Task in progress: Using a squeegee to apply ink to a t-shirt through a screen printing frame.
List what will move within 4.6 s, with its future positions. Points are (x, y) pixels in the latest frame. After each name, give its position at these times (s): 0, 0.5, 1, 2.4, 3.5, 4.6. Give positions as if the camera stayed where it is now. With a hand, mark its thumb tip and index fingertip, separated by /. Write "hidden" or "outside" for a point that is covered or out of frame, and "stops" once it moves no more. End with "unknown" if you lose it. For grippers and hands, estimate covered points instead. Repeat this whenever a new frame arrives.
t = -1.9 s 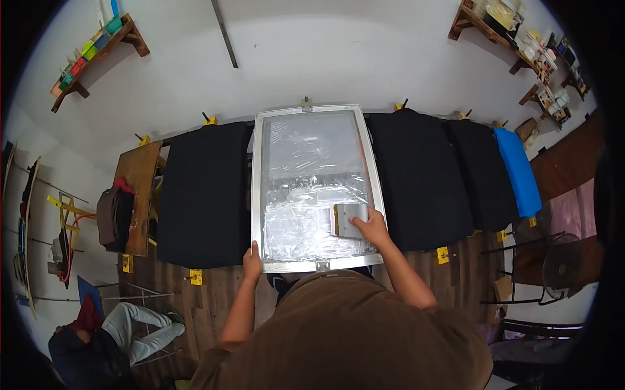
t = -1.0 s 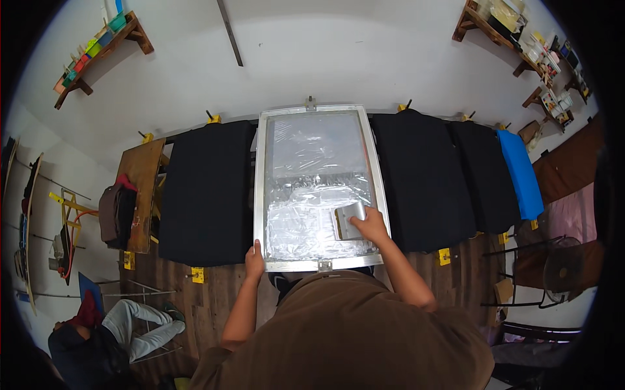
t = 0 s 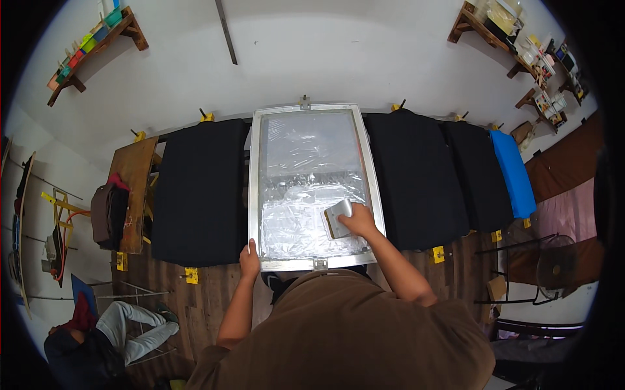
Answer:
metal-handled squeegee: (339, 219) (329, 212) (331, 242) (331, 234) (327, 220) (329, 250)
left hand: (251, 239)/(255, 247) (250, 240)/(254, 247) (250, 240)/(254, 250) (322, 238)/(324, 234) (322, 225)/(322, 218) (334, 256)/(325, 244)
right hand: (339, 216)/(346, 211) (329, 219)/(328, 208) (336, 244)/(334, 240) (341, 238)/(338, 233) (334, 223)/(332, 218) (335, 254)/(334, 244)

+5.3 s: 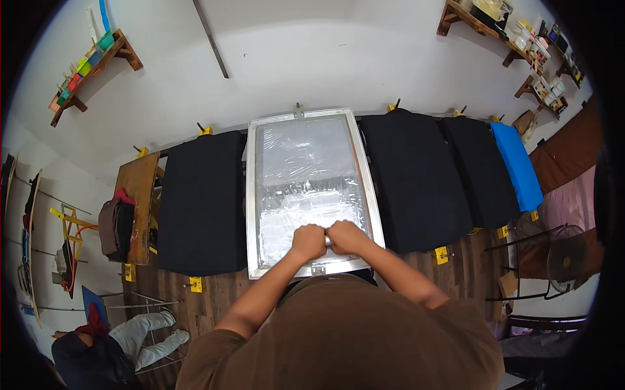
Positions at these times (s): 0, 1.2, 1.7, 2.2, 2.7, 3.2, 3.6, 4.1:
metal-handled squeegee: (327, 241) (325, 213) (328, 248) (328, 215) (331, 254) (328, 242) (328, 225) (328, 252)
left hand: (322, 244)/(320, 240) (320, 217)/(318, 212) (320, 253)/(321, 248) (321, 218)/(322, 212) (324, 261)/(322, 256) (321, 244)/(323, 238) (321, 232)/(318, 227) (321, 257)/(321, 252)
right hand: (335, 244)/(334, 239) (333, 216)/(328, 210) (336, 250)/(334, 246) (334, 216)/(330, 210) (336, 259)/(335, 251) (334, 242)/(332, 237) (333, 232)/(330, 223) (336, 254)/(333, 249)

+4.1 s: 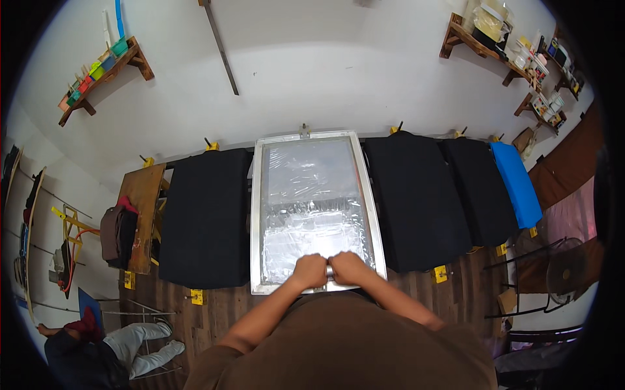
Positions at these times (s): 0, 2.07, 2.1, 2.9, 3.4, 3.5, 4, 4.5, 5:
metal-handled squeegee: (329, 270) (328, 230) (329, 232) (327, 227) (331, 274) (331, 264) (330, 273) (327, 238) (332, 260)
left hand: (322, 274)/(322, 270) (323, 236)/(321, 230) (322, 238)/(321, 232) (321, 232)/(319, 226) (324, 278)/(323, 273) (323, 270)/(320, 265) (324, 275)/(324, 271) (323, 242)/(323, 236) (325, 267)/(321, 263)
right hand: (337, 272)/(334, 267) (335, 235)/(332, 228) (336, 236)/(332, 229) (332, 231)/(330, 225) (337, 277)/(335, 271) (338, 270)/(335, 264) (338, 272)/(334, 268) (333, 241)/(330, 236) (338, 268)/(336, 260)

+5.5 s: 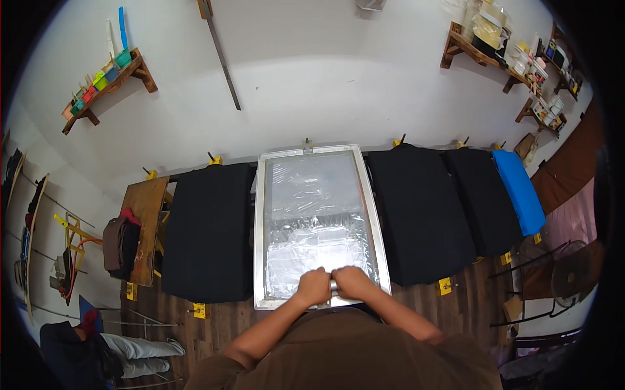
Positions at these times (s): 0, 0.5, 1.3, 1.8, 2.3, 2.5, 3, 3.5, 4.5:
metal-handled squeegee: (333, 285) (332, 250) (335, 286) (332, 257) (334, 263) (331, 247) (335, 272) (328, 242) (331, 261)
left hand: (326, 287)/(327, 282) (327, 250)/(327, 246) (328, 290)/(329, 285) (326, 260)/(327, 256) (327, 269)/(324, 265) (325, 252)/(325, 247) (327, 279)/(325, 276) (322, 249)/(320, 244) (324, 263)/(325, 260)
right hand: (341, 285)/(337, 281) (339, 251)/(336, 244) (342, 288)/(340, 282) (339, 258)/(335, 253) (342, 268)/(336, 261) (338, 249)/(336, 245) (342, 280)/(338, 271) (334, 247)/(332, 241) (338, 261)/(334, 257)

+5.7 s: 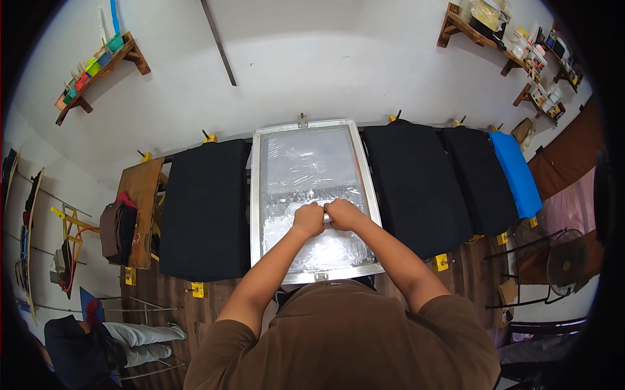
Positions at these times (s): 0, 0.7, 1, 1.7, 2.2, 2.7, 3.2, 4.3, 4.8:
metal-handled squeegee: (326, 217) (331, 265) (333, 245) (332, 255) (327, 218) (331, 249) (331, 251) (327, 220) (329, 232)
left hand: (319, 223)/(318, 218) (323, 266)/(324, 263) (325, 254)/(322, 248) (325, 263)/(323, 259) (323, 223)/(321, 217) (323, 252)/(321, 249) (326, 260)/(321, 255) (321, 221)/(321, 218) (323, 234)/(322, 231)
right hand: (333, 220)/(330, 213) (339, 263)/(336, 259) (339, 253)/(335, 245) (336, 262)/(336, 253) (334, 222)/(332, 215) (338, 250)/(336, 244) (338, 257)/(334, 248) (334, 219)/(330, 213) (335, 231)/(332, 225)

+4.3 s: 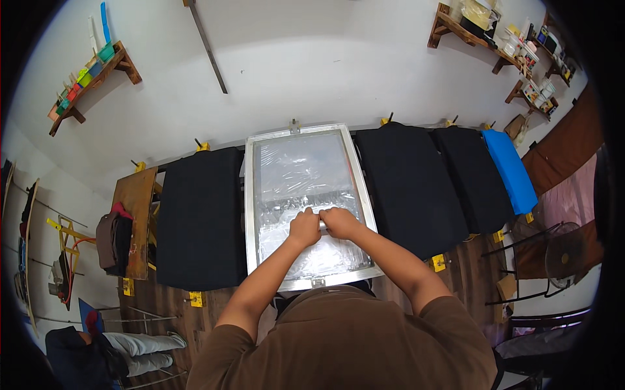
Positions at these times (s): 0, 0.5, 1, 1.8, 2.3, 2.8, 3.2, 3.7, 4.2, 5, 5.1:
metal-handled squeegee: (322, 226) (324, 238) (327, 271) (325, 243) (325, 240) stops
left hand: (316, 227)/(316, 225) (318, 240)/(318, 237) (322, 275)/(320, 270) (319, 247)/(322, 241) (320, 245)/(323, 237) stops
right hand: (329, 225)/(325, 219) (330, 237)/(327, 231) (333, 273)/(331, 266) (329, 244)/(327, 240) (330, 242)/(327, 236) stops

